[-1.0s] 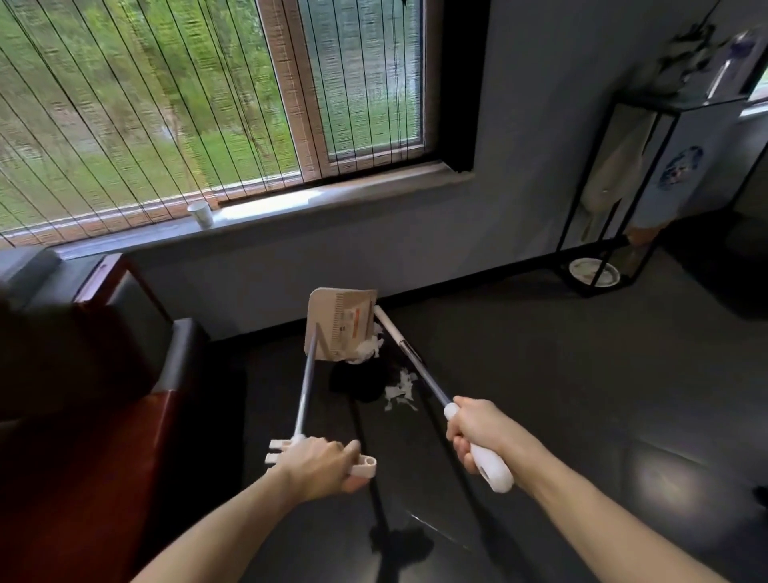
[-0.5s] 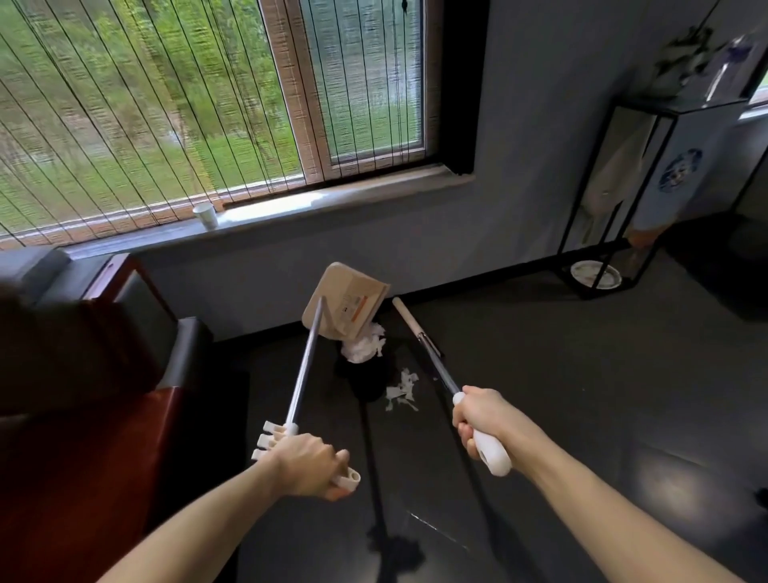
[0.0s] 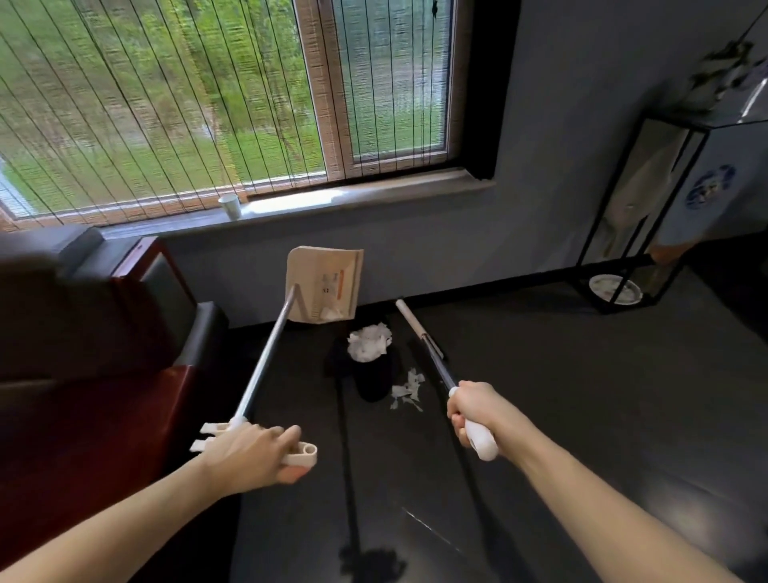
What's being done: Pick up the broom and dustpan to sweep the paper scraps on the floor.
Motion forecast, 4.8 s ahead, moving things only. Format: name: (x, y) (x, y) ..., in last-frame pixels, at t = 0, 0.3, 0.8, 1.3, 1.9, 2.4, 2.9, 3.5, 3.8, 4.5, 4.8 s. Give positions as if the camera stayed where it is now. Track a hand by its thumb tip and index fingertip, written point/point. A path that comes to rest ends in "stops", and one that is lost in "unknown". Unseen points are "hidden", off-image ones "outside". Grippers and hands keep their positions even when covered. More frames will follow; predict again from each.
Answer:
beige long-handled dustpan: (322, 287) (291, 354) (328, 418) (365, 370) (374, 346) (367, 370) (427, 303) (394, 200) (376, 266) (375, 270) (372, 261)
broom with metal shaft and white grip: (440, 367) (443, 375) (442, 353) (444, 321) (424, 345) (436, 362) (485, 300) (464, 296) (450, 311) (448, 307) (444, 305)
left hand: (303, 468)/(275, 454) (279, 464)/(259, 468) (300, 416)/(302, 433) (339, 339)/(331, 356) (353, 304)/(343, 326) (374, 318)/(366, 337) (411, 287)/(395, 298) (381, 288)/(359, 275) (349, 398)/(332, 369) (364, 411)/(347, 378) (376, 413)/(356, 384)
right hand: (456, 410)/(457, 379) (464, 417)/(450, 406) (463, 389)/(454, 381) (464, 343)/(456, 341) (437, 358)/(438, 352) (478, 365)/(469, 370) (499, 331)/(493, 315) (480, 345)/(471, 326) (468, 355)/(469, 332) (466, 346)/(465, 323) (463, 342)/(460, 320)

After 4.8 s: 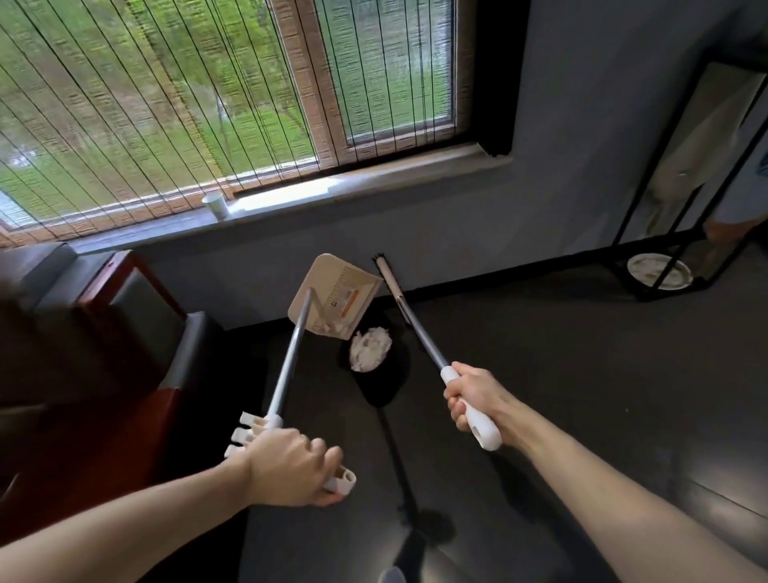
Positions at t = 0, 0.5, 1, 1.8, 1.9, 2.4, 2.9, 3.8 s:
beige long-handled dustpan: (331, 297) (334, 304) (310, 325) (355, 344) (365, 337) (423, 274) (420, 232) (389, 216)
broom with metal shaft and white grip: (428, 344) (449, 350) (450, 321) (493, 271) (490, 260) (485, 203) (460, 185) (407, 193)
left hand: (331, 500)/(306, 466) (361, 413)/(321, 399) (281, 268)/(248, 263) (366, 261)/(348, 247) (384, 257)/(371, 247) (434, 228)/(433, 222) (414, 205)/(418, 201) (391, 208)/(403, 202)
right hand: (449, 397)/(451, 360) (467, 403)/(469, 367) (459, 312)/(454, 320) (466, 187)/(462, 128) (468, 184)/(461, 126) (482, 153)/(472, 108) (451, 157)/(439, 134) (407, 183)/(398, 174)

